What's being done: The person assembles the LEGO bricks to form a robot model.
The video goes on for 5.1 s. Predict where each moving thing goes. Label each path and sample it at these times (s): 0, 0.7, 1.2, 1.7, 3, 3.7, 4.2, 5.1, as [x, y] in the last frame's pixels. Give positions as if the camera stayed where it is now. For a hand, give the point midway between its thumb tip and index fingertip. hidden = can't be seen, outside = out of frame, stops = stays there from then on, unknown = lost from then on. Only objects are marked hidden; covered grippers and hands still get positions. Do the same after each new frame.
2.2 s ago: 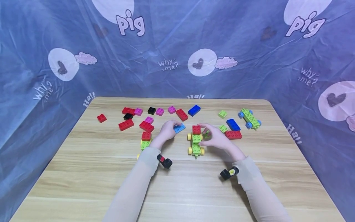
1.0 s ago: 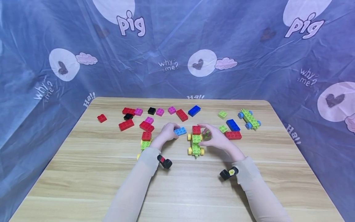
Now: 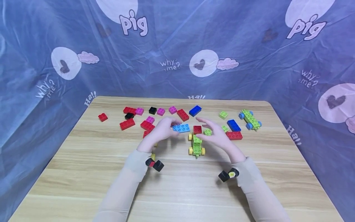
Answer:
light blue 2x4 brick: [181, 128] [182, 138] [180, 152] [179, 165] [180, 175] stops
left hand: [183, 128] [185, 139] [182, 154] [180, 169] [180, 179] stops
right hand: [200, 127] [190, 139] [187, 155] [187, 169] [189, 181] [188, 180] [196, 170] [237, 134]

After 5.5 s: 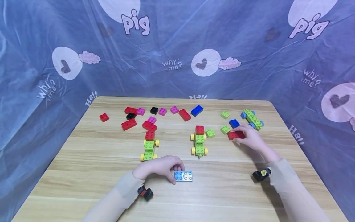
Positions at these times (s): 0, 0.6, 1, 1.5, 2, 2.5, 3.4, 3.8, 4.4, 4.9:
red 2x4 brick: [236, 135] [236, 137] [234, 139] [231, 136] [212, 148] [198, 166] [193, 173] stops
right hand: [239, 136] [238, 138] [235, 142] [232, 138] [212, 150] [196, 170] [191, 178] stops

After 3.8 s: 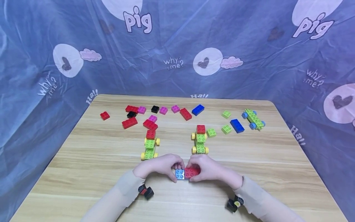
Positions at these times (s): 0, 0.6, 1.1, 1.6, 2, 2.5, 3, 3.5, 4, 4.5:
left hand: [183, 178] [183, 178] [183, 178] [183, 178] [183, 178] [182, 178] [182, 168] [164, 133] [151, 118] [150, 120]

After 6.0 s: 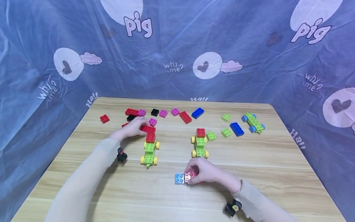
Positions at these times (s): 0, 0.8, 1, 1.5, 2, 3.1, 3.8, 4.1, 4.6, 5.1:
red 2x4 brick: [148, 129] [148, 130] [148, 130] [145, 124] [149, 123] [173, 166] [176, 176] stops
left hand: [150, 131] [152, 131] [152, 132] [149, 126] [153, 126] [178, 173] [180, 181] stops

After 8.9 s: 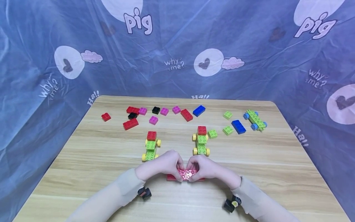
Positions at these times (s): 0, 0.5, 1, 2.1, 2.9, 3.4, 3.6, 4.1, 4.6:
red 2x4 brick: [194, 175] [193, 175] [193, 175] [191, 175] [188, 156] [181, 138] [177, 131] [172, 124] [168, 125]
red 2x4 brick: [177, 175] [177, 175] [177, 175] [177, 175] [174, 156] [168, 137] [165, 131] [160, 124] [157, 126]
left hand: [186, 180] [186, 179] [186, 180] [178, 181] [176, 159] [170, 140] [168, 134] [163, 125] [157, 127]
right hand: [192, 178] [192, 178] [192, 178] [186, 181] [183, 161] [175, 141] [171, 135] [165, 127] [161, 127]

